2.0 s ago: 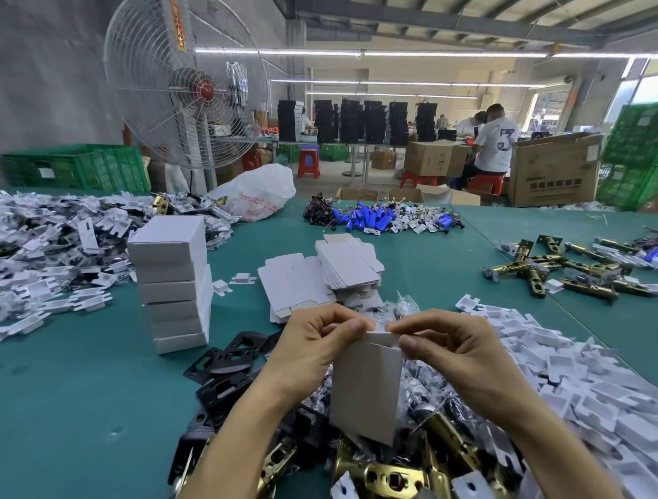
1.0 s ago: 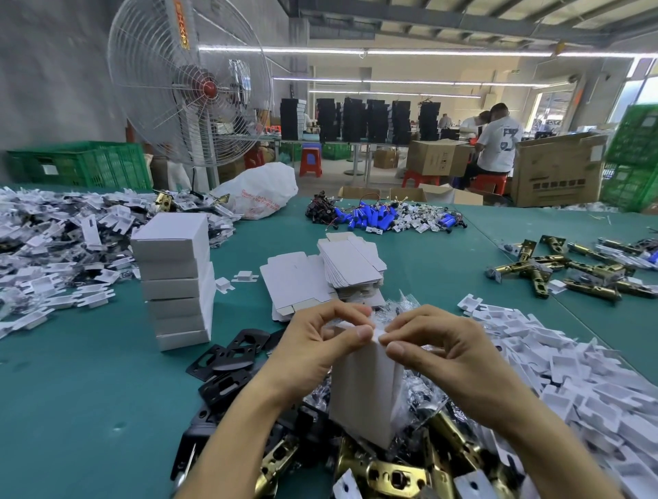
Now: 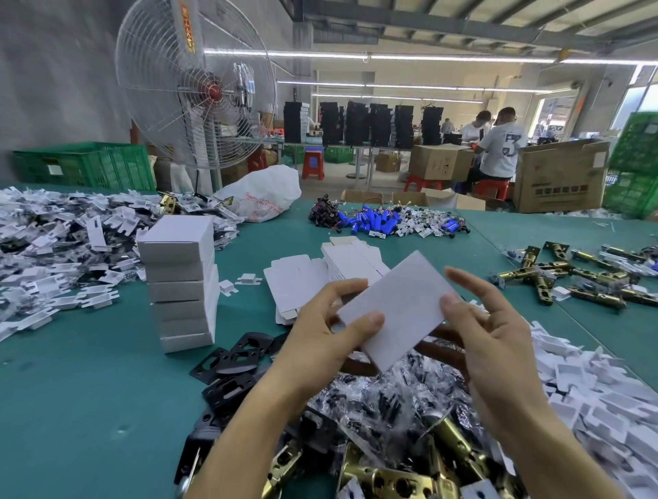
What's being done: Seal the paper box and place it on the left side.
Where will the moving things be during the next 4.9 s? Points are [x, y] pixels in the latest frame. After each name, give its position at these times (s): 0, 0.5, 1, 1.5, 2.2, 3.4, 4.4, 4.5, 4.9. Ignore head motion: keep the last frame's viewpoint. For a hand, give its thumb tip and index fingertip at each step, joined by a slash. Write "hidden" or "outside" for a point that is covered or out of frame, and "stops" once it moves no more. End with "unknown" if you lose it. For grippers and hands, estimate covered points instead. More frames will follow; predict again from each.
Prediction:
white paper box: [397, 310] [369, 313] [381, 342] [393, 336] [393, 317] [412, 321] [187, 200] [183, 213] [180, 219]
left hand: [384, 313]/[371, 284] [344, 280]/[339, 287] [358, 305]/[363, 295] [353, 302]/[360, 315] [346, 294]/[354, 309] [398, 325]/[376, 312] [173, 198]/[156, 207] [168, 206]/[154, 219] [155, 203]/[144, 213]
right hand: [446, 295]/[441, 271] [398, 309]/[404, 274] [387, 327]/[384, 317] [426, 315]/[417, 294] [418, 303]/[409, 276] [440, 294]/[430, 287] [386, 337]/[373, 331] [385, 338]/[374, 333] [383, 342]/[370, 336]

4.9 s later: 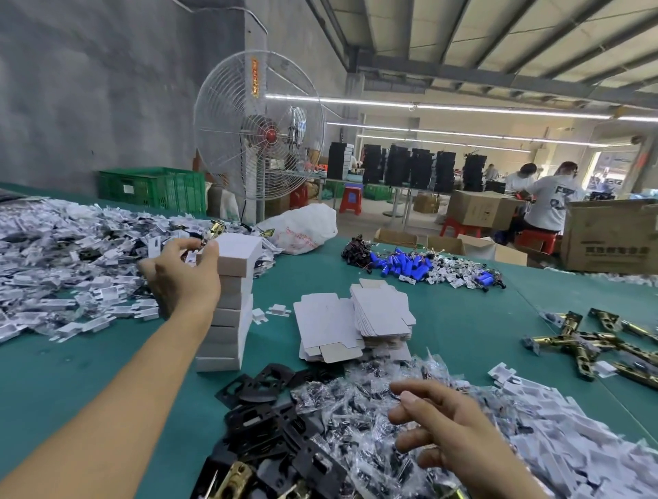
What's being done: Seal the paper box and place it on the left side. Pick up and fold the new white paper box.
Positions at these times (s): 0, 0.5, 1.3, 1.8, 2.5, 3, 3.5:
white paper box: [328, 324] [328, 324] [328, 324] [328, 324] [328, 323] [386, 329] [392, 361]
left hand: [212, 239]/[202, 246] [246, 265]/[218, 247] [250, 265]/[219, 249] [250, 272]/[219, 247] [345, 358]/[332, 339] [395, 351]/[385, 368] [397, 330]/[340, 310]
right hand: [399, 395]/[387, 387] [400, 395]/[388, 388] [395, 401]/[384, 393] [396, 400]/[385, 392] [403, 398]/[391, 392] [414, 375]/[396, 377] [415, 398]/[402, 375]

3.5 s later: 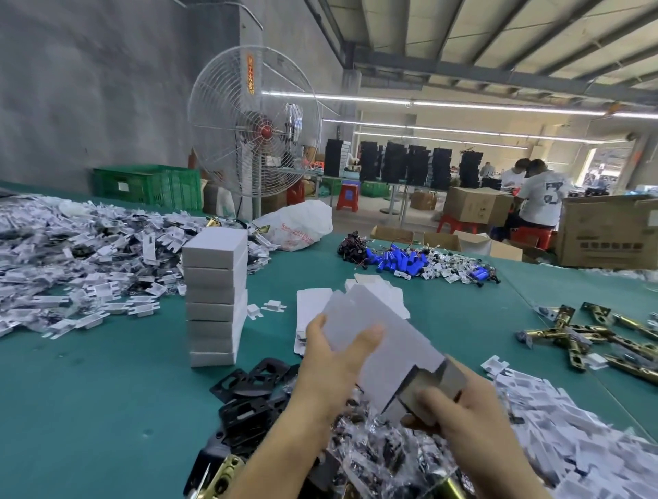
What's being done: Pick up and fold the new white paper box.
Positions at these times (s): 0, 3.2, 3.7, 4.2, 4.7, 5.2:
white paper box: [383, 352] [404, 386] [404, 386] [403, 396] [390, 404] [395, 414]
left hand: [389, 322]/[334, 303] [421, 345]/[373, 288] [411, 350]/[392, 306] [435, 369]/[405, 329] [424, 368]/[398, 339] [434, 385]/[404, 352]

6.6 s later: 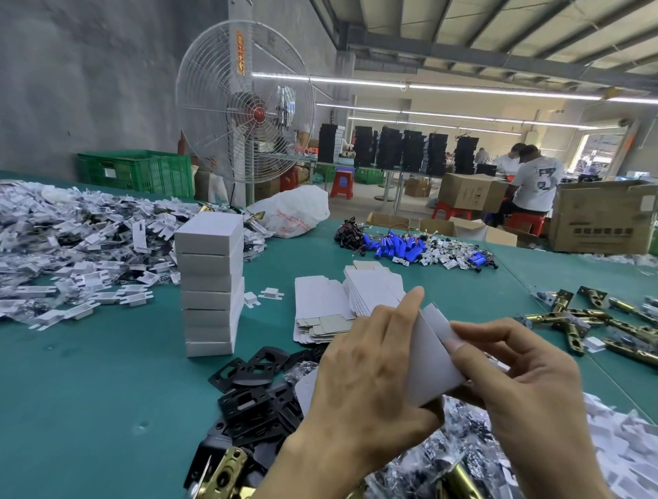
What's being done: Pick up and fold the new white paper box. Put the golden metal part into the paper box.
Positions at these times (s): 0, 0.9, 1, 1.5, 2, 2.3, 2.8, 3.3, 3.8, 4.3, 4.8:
white paper box: [417, 362] [405, 350] [404, 350] [398, 351] [422, 301] [371, 332] [363, 326] [351, 321] [341, 313] [346, 318] [334, 312]
golden metal latch: hidden hidden hidden hidden hidden hidden [468, 497] [468, 497] [468, 497] outside [460, 451]
left hand: [440, 406]/[424, 288] [458, 381]/[423, 300] [456, 381]/[416, 306] [443, 377]/[415, 308] [404, 294]/[390, 313] [349, 270]/[413, 308] [392, 302]/[394, 313] [404, 321]/[343, 271] [396, 315]/[335, 267] [399, 335]/[341, 285] [383, 318]/[327, 274]
right hand: [444, 346]/[447, 338] [436, 357]/[411, 326] [434, 368]/[411, 325] [419, 365]/[398, 318] [455, 351]/[479, 289] [392, 394]/[391, 348] [386, 391]/[377, 349] [417, 389]/[407, 386] [426, 445]/[442, 462] [412, 471]/[427, 475] [422, 406]/[431, 426]

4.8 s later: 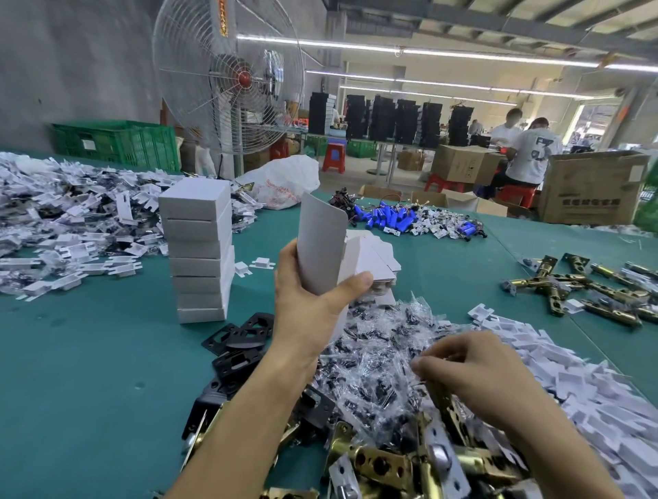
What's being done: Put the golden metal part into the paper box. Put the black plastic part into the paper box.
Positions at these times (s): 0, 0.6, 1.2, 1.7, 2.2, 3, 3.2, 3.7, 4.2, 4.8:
white paper box: [323, 273] [334, 282] [355, 317] [387, 361] [396, 358] [420, 358] [424, 362] [367, 291] [328, 271] [365, 297]
golden metal latch: [442, 396] [405, 374] [449, 311] [480, 278] [452, 298] [447, 309] hidden hidden hidden hidden
small white plastic part: hidden hidden hidden hidden hidden hidden hidden hidden [501, 387] [489, 339]
left hand: [371, 278]/[316, 236] [382, 288]/[332, 248] [393, 347]/[372, 284] [378, 391]/[414, 358] [398, 399]/[425, 348] [421, 382]/[428, 349] [424, 378]/[429, 355] [385, 310]/[374, 277] [358, 279]/[346, 253] [386, 312]/[378, 287]
right hand: [408, 359]/[416, 377] [405, 392]/[407, 380] [454, 305]/[461, 279] [526, 274]/[520, 236] [469, 300]/[462, 274] [450, 310]/[447, 306] [447, 324]/[435, 329] [511, 285]/[491, 281] [494, 406]/[485, 381] [480, 317]/[458, 311]

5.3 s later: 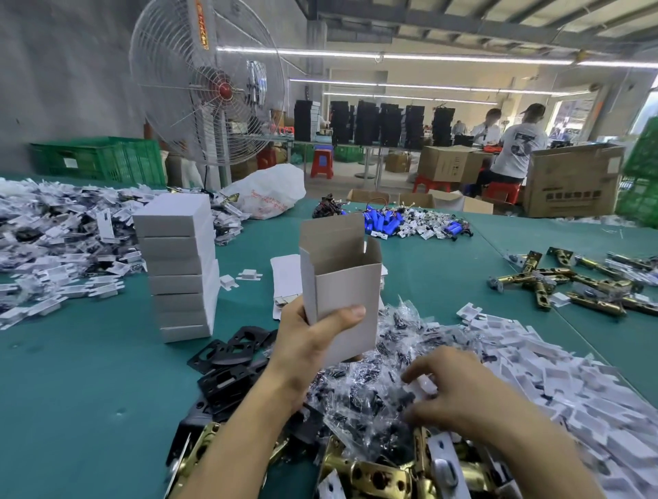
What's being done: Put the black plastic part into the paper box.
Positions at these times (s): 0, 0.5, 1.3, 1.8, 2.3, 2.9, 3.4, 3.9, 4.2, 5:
white paper box: [344, 308] [357, 310] [378, 319] [376, 315] [289, 257] [274, 250] [321, 274] [344, 302] [353, 313] [351, 318]
small white plastic part: [422, 387] [432, 291] [408, 305] hidden hidden hidden hidden hidden hidden hidden
black plastic plate: hidden hidden hidden hidden hidden hidden [384, 283] [400, 246] [363, 259] hidden
left hand: [366, 313]/[361, 292] [368, 340]/[370, 317] [380, 349]/[380, 333] [376, 349]/[386, 337] [297, 253]/[282, 253] [279, 245]/[265, 241] [340, 282]/[323, 269] [353, 318]/[345, 293] [356, 327]/[358, 304] [361, 331]/[359, 305]
right hand: [399, 417]/[395, 379] [448, 288]/[442, 272] [422, 306]/[409, 291] [434, 321]/[407, 296] [318, 362]/[302, 351] [247, 363]/[247, 351] [393, 282]/[386, 270] [416, 243]/[409, 227] [364, 255]/[356, 246] [366, 273]/[347, 277]

